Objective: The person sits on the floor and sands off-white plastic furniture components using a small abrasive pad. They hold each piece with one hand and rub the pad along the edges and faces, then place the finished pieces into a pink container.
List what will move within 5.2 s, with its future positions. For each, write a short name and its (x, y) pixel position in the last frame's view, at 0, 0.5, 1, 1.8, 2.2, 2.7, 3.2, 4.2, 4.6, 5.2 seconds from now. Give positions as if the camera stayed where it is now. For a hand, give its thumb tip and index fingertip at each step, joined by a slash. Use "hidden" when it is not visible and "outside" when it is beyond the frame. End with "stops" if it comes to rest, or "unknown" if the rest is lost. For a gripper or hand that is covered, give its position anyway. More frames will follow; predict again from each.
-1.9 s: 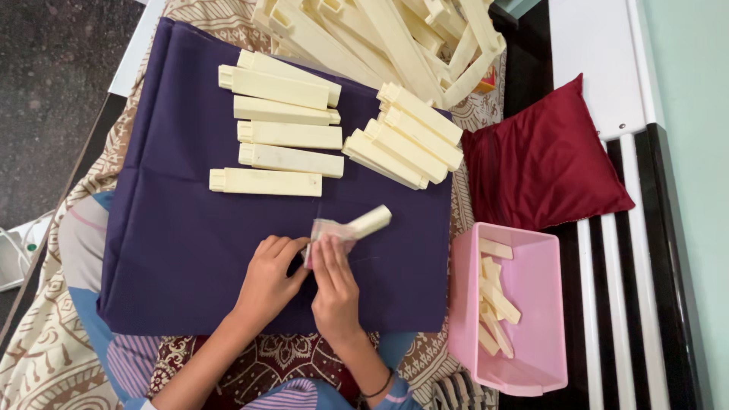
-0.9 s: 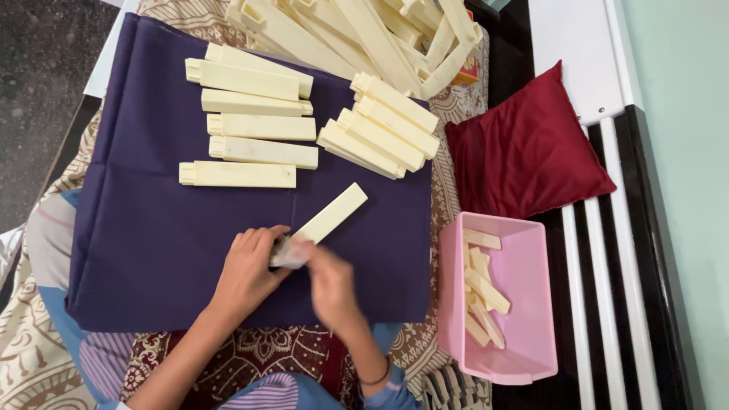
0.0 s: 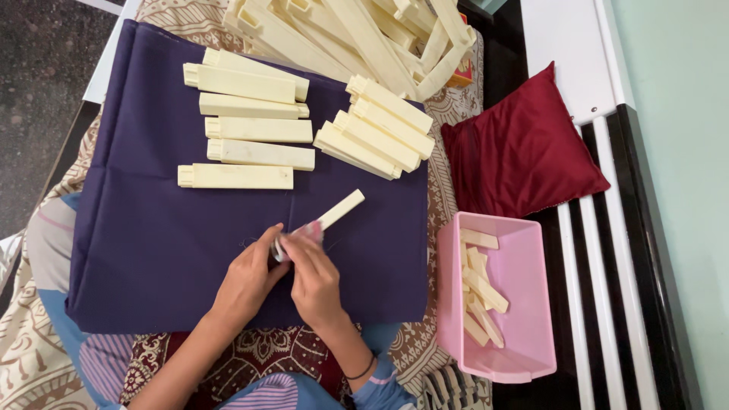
off-white plastic leg piece: (322, 223) (317, 209) (478, 272) (488, 280) stops
off-white plastic leg piece: (236, 177) (236, 177) (236, 177) (280, 219) (331, 233) (328, 242) stops
small pink and grey striped pad: (298, 240) (357, 239) (351, 246) (360, 238) (375, 212) (363, 219) (365, 245) (379, 240) (339, 225) (315, 252)
left hand: (285, 262)/(277, 224) (284, 239)/(278, 223) (471, 302)/(465, 290) (253, 243)/(248, 217) (306, 254)/(302, 231) (307, 261)/(300, 240) (303, 261)/(297, 241) (304, 264)/(296, 244) (300, 268)/(295, 243) (296, 272)/(286, 229)
right hand: (297, 255)/(290, 240) (378, 234)/(372, 222) (374, 240)/(370, 231) (379, 231)/(376, 220) (375, 227)/(375, 211) (362, 233)/(354, 213) (379, 244)/(376, 225) (390, 237)/(385, 223) (331, 249)/(328, 225) (309, 274)/(296, 255)

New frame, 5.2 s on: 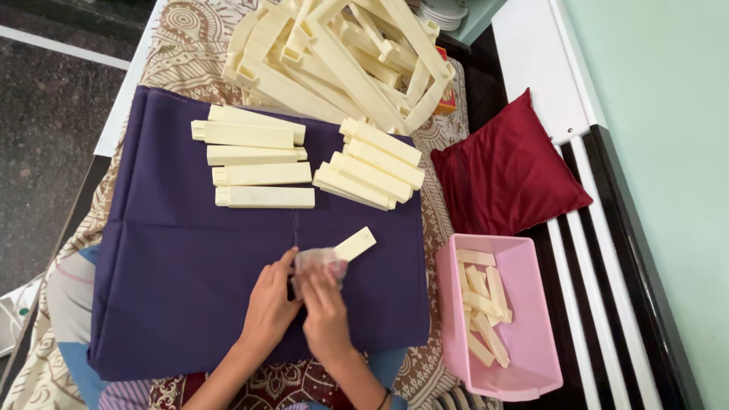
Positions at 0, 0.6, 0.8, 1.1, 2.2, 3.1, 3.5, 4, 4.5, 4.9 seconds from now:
small pink and grey striped pad: (319, 269) (326, 312) (326, 318) (333, 312) (293, 277) (316, 254) (346, 223) (356, 214) (358, 218) (280, 277)
left hand: (301, 289)/(290, 248) (302, 286)/(290, 245) (289, 281)/(294, 254) (300, 275)/(292, 252) (292, 281)/(292, 266) (294, 283)/(289, 270) (293, 285)/(288, 273) (295, 286)/(288, 274) (294, 285)/(288, 273) (286, 282)/(278, 258)
right hand: (314, 291)/(300, 273) (332, 269)/(323, 258) (268, 332)/(282, 288) (321, 315)/(350, 288) (297, 281)/(295, 274) (325, 255)/(311, 245) (349, 239)/(347, 217) (361, 226)/(358, 213) (360, 233)/(359, 216) (293, 287)/(288, 276)

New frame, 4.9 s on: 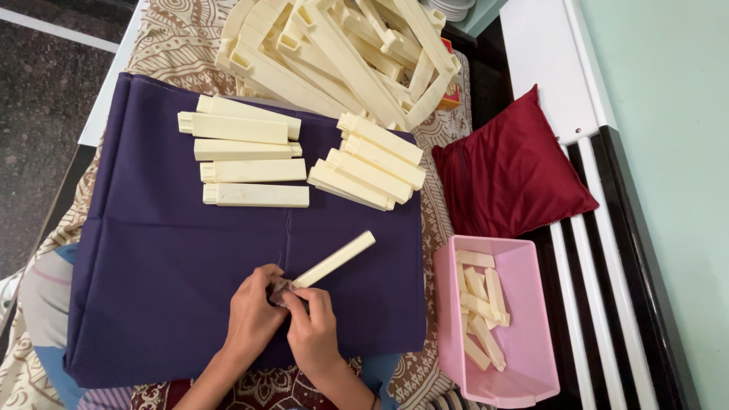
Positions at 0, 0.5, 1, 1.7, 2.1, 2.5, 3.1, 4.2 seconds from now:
small pink and grey striped pad: (280, 292) (387, 240) (352, 250) (360, 245) (341, 253) (309, 272) (336, 282) (286, 283)
left hand: (286, 296)/(278, 272) (305, 290)/(294, 267) (302, 295)/(284, 274) (303, 296)/(287, 278) (303, 294)/(292, 281) (301, 296)/(290, 274) (304, 294)/(292, 271) (289, 291)/(278, 267)
right hand: (293, 302)/(288, 291) (390, 252)/(390, 235) (360, 267)/(347, 250) (365, 266)/(360, 241) (354, 270)/(340, 249) (325, 284)/(313, 269) (354, 296)/(338, 275) (296, 294)/(284, 287)

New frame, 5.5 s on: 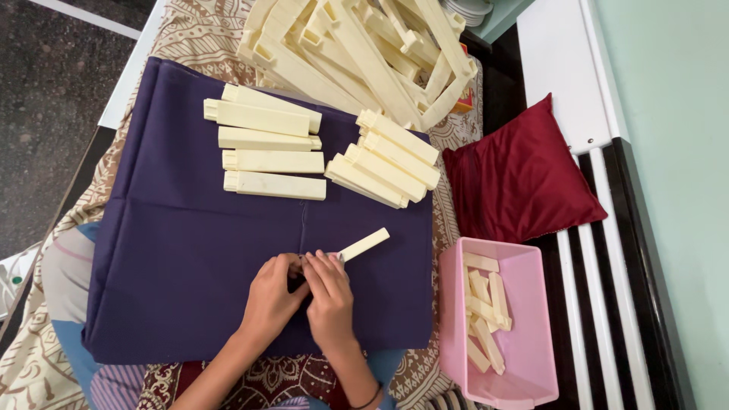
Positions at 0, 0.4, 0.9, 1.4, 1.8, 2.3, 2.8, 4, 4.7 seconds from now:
off-white plastic leg piece: (347, 253) (347, 258) (347, 254) (338, 246) (440, 286) (493, 333) (480, 342) stops
off-white plastic leg piece: (275, 186) (275, 186) (275, 186) (275, 186) (275, 186) (275, 186) (280, 191) (281, 197) (298, 223)
small pink and grey striped pad: (321, 261) (385, 234) (338, 255) (390, 265) (383, 261) (382, 264) (380, 264) stops
left hand: (310, 281)/(299, 265) (316, 280)/(303, 259) (317, 286)/(314, 258) (315, 272)/(308, 260) (428, 319)/(425, 295) (499, 394)/(494, 377) (291, 220)/(285, 190) (273, 227)/(267, 207) (283, 260)/(277, 237)
right hand: (315, 275)/(307, 262) (390, 254)/(390, 228) (343, 273)/(336, 252) (401, 267)/(401, 251) (392, 263)/(392, 250) stops

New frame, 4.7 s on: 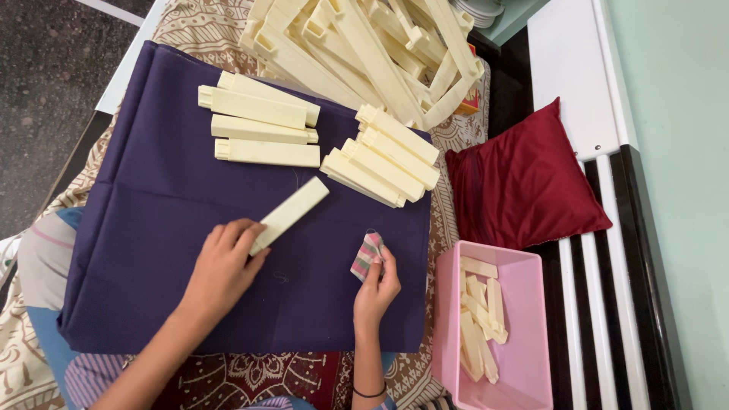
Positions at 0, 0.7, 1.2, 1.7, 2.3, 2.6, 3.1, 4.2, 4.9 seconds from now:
off-white plastic leg piece: (287, 215) (330, 238) (329, 238) (328, 235) (331, 245) stops
small pink and grey striped pad: (367, 256) (367, 257) (367, 257) (368, 256) (322, 233) (357, 225) (297, 249) (338, 236) (337, 235)
left hand: (266, 250)/(261, 226) (305, 270)/(306, 242) (304, 269)/(305, 243) (300, 265)/(297, 238) (295, 270)/(293, 245) (296, 270)/(289, 247) (289, 273)/(282, 250) (299, 273)/(287, 253) (299, 272)/(288, 251)
right hand: (378, 258)/(380, 245) (377, 258)/(380, 246) (378, 259)/(380, 246) (378, 257)/(381, 245) (332, 257)/(321, 231) (366, 251)/(354, 223) (306, 268)/(296, 244) (349, 254)/(344, 234) (345, 252)/(339, 233)

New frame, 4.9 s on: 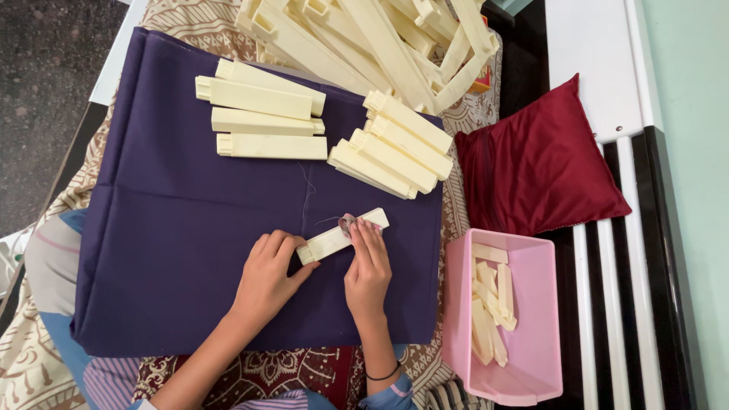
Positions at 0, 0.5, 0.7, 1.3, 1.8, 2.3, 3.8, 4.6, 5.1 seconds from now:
off-white plastic leg piece: (343, 236) (345, 235) (344, 236) (342, 236) (343, 235) (341, 236) (329, 215) (345, 234) (345, 236)
small pink and grey striped pad: (352, 225) (331, 227) (327, 232) (367, 212) (357, 214) (363, 214) (343, 229) (311, 240) (307, 240)
left hand: (314, 265)/(302, 244) (313, 267)/(304, 237) (313, 266)/(300, 238) (314, 267)/(305, 243) (314, 267)/(305, 243) (312, 267)/(298, 227) (312, 262)/(301, 249) (301, 260)/(297, 245) (298, 257)/(294, 245)
right hand: (360, 243)/(354, 223) (341, 252)/(333, 227) (342, 248)/(332, 230) (372, 237)/(369, 209) (362, 239)/(355, 210) (374, 240)/(363, 212) (352, 245)/(343, 226) (324, 259)/(309, 236) (321, 254)/(306, 238)

